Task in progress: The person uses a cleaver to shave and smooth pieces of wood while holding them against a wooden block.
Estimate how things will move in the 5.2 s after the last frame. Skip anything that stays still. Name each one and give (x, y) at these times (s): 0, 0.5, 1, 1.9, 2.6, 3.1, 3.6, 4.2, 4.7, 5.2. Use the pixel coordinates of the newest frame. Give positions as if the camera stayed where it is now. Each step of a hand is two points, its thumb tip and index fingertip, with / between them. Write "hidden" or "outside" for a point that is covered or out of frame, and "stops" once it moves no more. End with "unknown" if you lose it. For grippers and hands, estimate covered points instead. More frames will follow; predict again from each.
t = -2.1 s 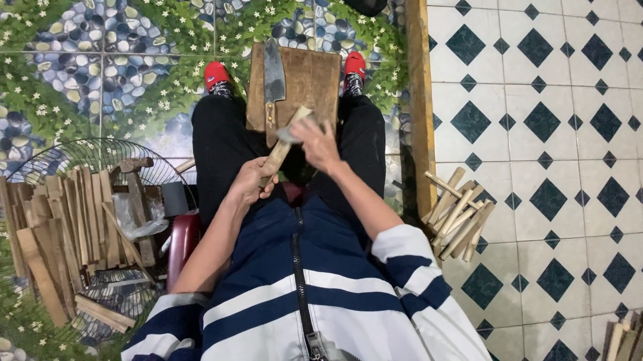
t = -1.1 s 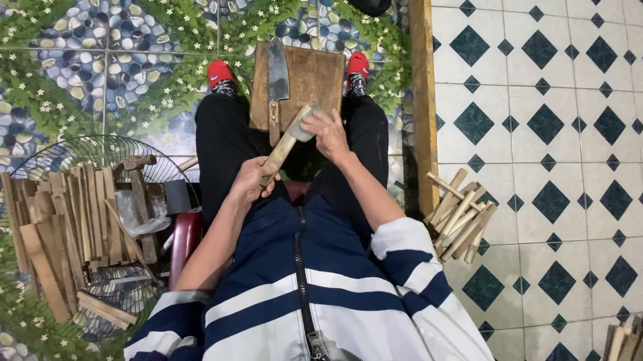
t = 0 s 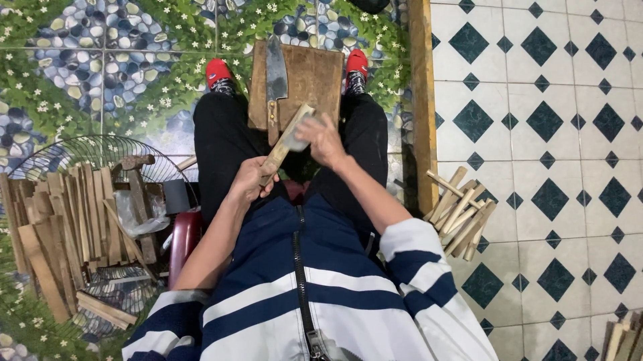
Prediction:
gray sandpaper piece: (299, 138) (294, 146) (294, 138) (287, 144) (302, 129) (286, 130) (281, 144) (296, 128) (280, 148) (284, 148)
right hand: (313, 134)/(294, 136) (308, 140)/(286, 140) (306, 131)/(296, 133) (293, 141)/(288, 135) (305, 121)/(303, 124) (294, 133)/(285, 107) (285, 144)/(279, 125) (298, 130)/(292, 107) (274, 160)/(284, 138) (282, 151)/(293, 124)

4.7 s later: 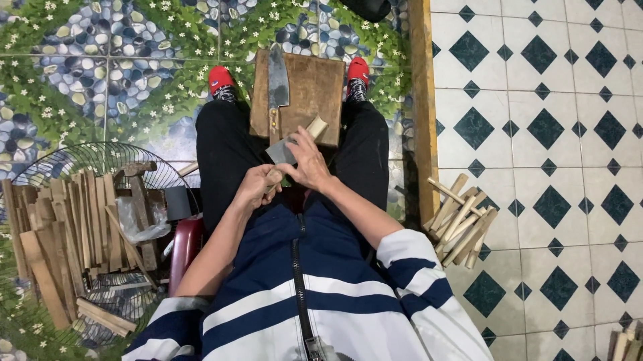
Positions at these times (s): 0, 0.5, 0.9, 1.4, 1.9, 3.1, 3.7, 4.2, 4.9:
flat bamboo strip: (295, 151) (295, 153) (295, 152) (293, 153) (290, 152) (285, 129) (298, 122) (296, 117) (285, 122)
gray sandpaper piece: (282, 153) (286, 153) (278, 163) (294, 144) (291, 146) (300, 128) (306, 125) (304, 116) (305, 122)
left hand: (279, 175)/(282, 170) (281, 176)/(282, 171) (276, 180)/(279, 174) (278, 174)/(277, 162) (275, 170)/(272, 156) (270, 125)/(272, 113) (292, 94)/(295, 93) (289, 105)/(290, 102) (269, 110)/(269, 106)
right hand: (277, 165)/(286, 144) (284, 156)/(295, 129) (277, 188)/(279, 147) (306, 150)/(293, 132) (302, 151)/(291, 133) (303, 137)/(300, 121) (305, 133)/(307, 110) (310, 126)/(304, 110) (302, 128)/(299, 115)

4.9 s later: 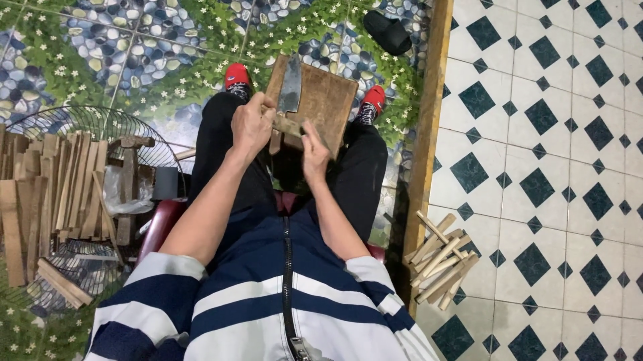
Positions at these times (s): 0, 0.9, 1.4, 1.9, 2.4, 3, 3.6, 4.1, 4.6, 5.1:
gray sandpaper piece: (306, 130) (298, 133) (304, 134) (305, 134) (302, 138) (282, 128) (305, 129) (311, 133) (314, 133) (309, 126)
left hand: (272, 110)/(273, 106) (262, 110)/(264, 108) (263, 110)/(265, 107) (264, 107)/(267, 105) (263, 108)/(265, 106) (261, 110)/(263, 107) (272, 113)/(269, 111) (275, 113)/(272, 111) (280, 116)/(279, 109) (281, 127)/(278, 121)
right hand: (302, 135)/(301, 122) (296, 139)/(293, 128) (307, 146)/(303, 134) (304, 144)/(301, 134) (299, 143)/(298, 134) (290, 144)/(283, 131) (303, 138)/(302, 125) (308, 137)/(309, 126) (316, 137)/(317, 125) (307, 135)/(306, 119)

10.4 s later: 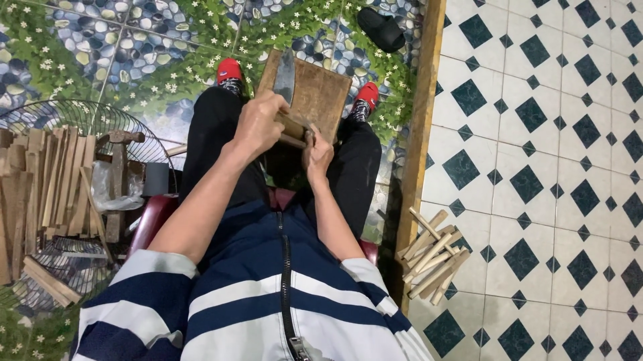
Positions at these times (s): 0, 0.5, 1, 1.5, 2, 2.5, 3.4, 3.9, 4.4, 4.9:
flat bamboo strip: (289, 124) (286, 121) (288, 122) (288, 123) (287, 125) (287, 129) (287, 131) (291, 133) (323, 115) (299, 130)
gray sandpaper piece: (308, 131) (298, 120) (311, 131) (303, 128) (301, 128) (295, 125) (294, 130) (305, 131) (316, 132) (302, 150)
left hand: (280, 125)/(284, 112) (279, 125)/(289, 100) (278, 126)/(288, 104) (280, 124)/(283, 115) (279, 127)/(279, 120) (280, 129)/(281, 124) (281, 134)/(284, 127) (284, 132)/(288, 128) (302, 141)/(275, 80) (279, 167)/(271, 134)
right hand: (308, 133)/(307, 120) (303, 127)/(300, 116) (309, 131)/(308, 126) (303, 133)/(303, 121) (300, 132)/(298, 122) (296, 131)/(293, 119) (295, 130)/(290, 120) (290, 128)/(286, 117) (301, 125)/(308, 131) (302, 124)/(313, 122)

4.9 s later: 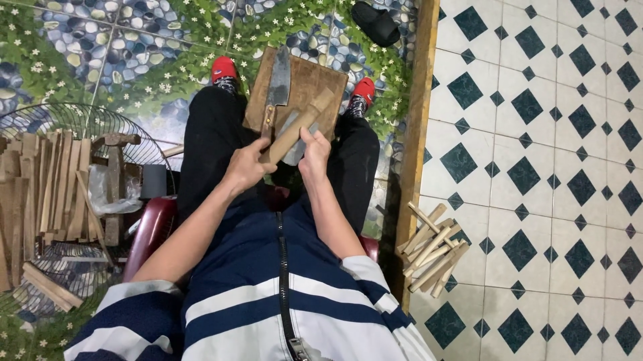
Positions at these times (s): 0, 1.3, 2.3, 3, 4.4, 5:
flat bamboo strip: (295, 128) (277, 134) (279, 139) (272, 131) stops
gray sandpaper piece: (298, 148) (297, 125) (306, 127) (272, 122) (286, 121) (272, 119)
left hand: (275, 166)/(266, 132) (265, 141)/(256, 140) (270, 146)/(265, 143) (264, 138)/(257, 140) (262, 137)/(253, 141) (251, 132)/(251, 126)
right hand: (297, 122)/(309, 119) (305, 129)/(303, 118) (306, 129)/(308, 121) (276, 132)/(272, 122) (284, 131)/(282, 122) (273, 133)/(272, 120)

